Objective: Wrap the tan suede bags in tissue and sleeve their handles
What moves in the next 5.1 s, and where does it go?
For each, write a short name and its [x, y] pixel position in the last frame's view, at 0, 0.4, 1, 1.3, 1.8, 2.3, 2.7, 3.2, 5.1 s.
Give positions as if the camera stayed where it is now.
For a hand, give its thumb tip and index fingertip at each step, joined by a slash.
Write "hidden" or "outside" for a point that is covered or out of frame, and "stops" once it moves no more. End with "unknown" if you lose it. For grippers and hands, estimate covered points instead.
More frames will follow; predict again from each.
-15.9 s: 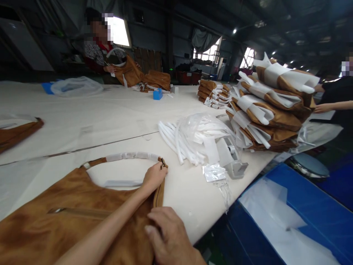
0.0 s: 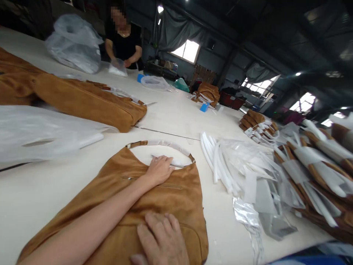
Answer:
tan suede shoulder bag: [135, 210] [149, 197] [153, 200] [153, 201] [141, 209] [145, 209] [136, 206] stops
hang tag in clear sleeve: hidden hidden hidden hidden [240, 209] [240, 206] [251, 195] [233, 161] [207, 195]
left hand: [173, 167]/[173, 162] [175, 164]/[171, 169] [174, 163]/[171, 164] [175, 163]/[172, 165] [176, 165]/[174, 168] [182, 162]/[179, 163] [220, 170]/[215, 168] [223, 175]/[216, 174] [203, 164]/[205, 167]
right hand: [131, 258]/[137, 228] [216, 246]/[210, 232] unknown

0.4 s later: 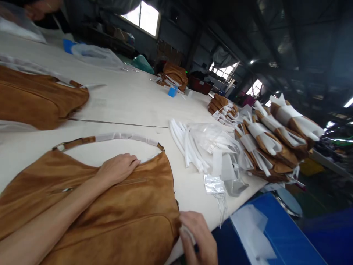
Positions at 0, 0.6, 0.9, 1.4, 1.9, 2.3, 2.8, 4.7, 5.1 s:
tan suede shoulder bag: [99, 210] [111, 208] [112, 209] [92, 227] [96, 226] [79, 228] stops
hang tag in clear sleeve: hidden hidden hidden [210, 185] [210, 183] [217, 172] [199, 146] [173, 187] [182, 169]
left hand: [138, 160]/[135, 166] [138, 159]/[135, 161] [138, 159]/[136, 162] [139, 161]/[139, 165] [146, 156]/[144, 158] [186, 157]/[183, 156] [189, 161]/[183, 162] [166, 156]/[169, 158] [185, 141]/[181, 146]

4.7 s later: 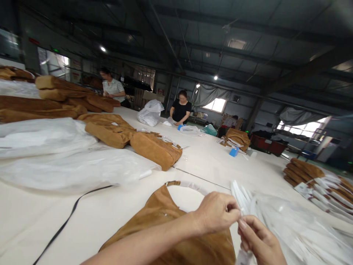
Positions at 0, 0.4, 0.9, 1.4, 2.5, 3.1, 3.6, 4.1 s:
tan suede shoulder bag: [163, 232] [163, 232] [166, 255] [167, 231] [169, 239] [169, 240] [169, 234] [169, 228]
hang tag in clear sleeve: [244, 257] [254, 238] [244, 260] hidden outside [236, 260] stops
left hand: [237, 214]/[239, 218] [256, 206]/[252, 211] [230, 211]/[225, 211] [231, 210]/[228, 215] [224, 216]/[225, 212] [223, 213]/[228, 216] [225, 216]/[222, 215] [222, 212]/[221, 219]

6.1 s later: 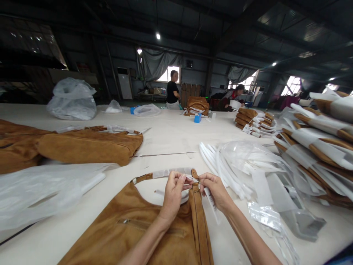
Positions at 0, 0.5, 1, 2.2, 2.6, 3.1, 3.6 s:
tan suede shoulder bag: [143, 232] [97, 249] [99, 257] [136, 236] [136, 239] [138, 239] [147, 242]
hang tag in clear sleeve: [212, 205] [207, 189] [202, 177] [190, 182] [188, 181] [206, 172] [241, 191]
left hand: [185, 174]/[184, 179] [179, 178]/[182, 181] [189, 186]/[186, 176] [186, 181]/[187, 167] [182, 178]/[184, 167] [172, 170]/[174, 163] [171, 172]/[174, 171]

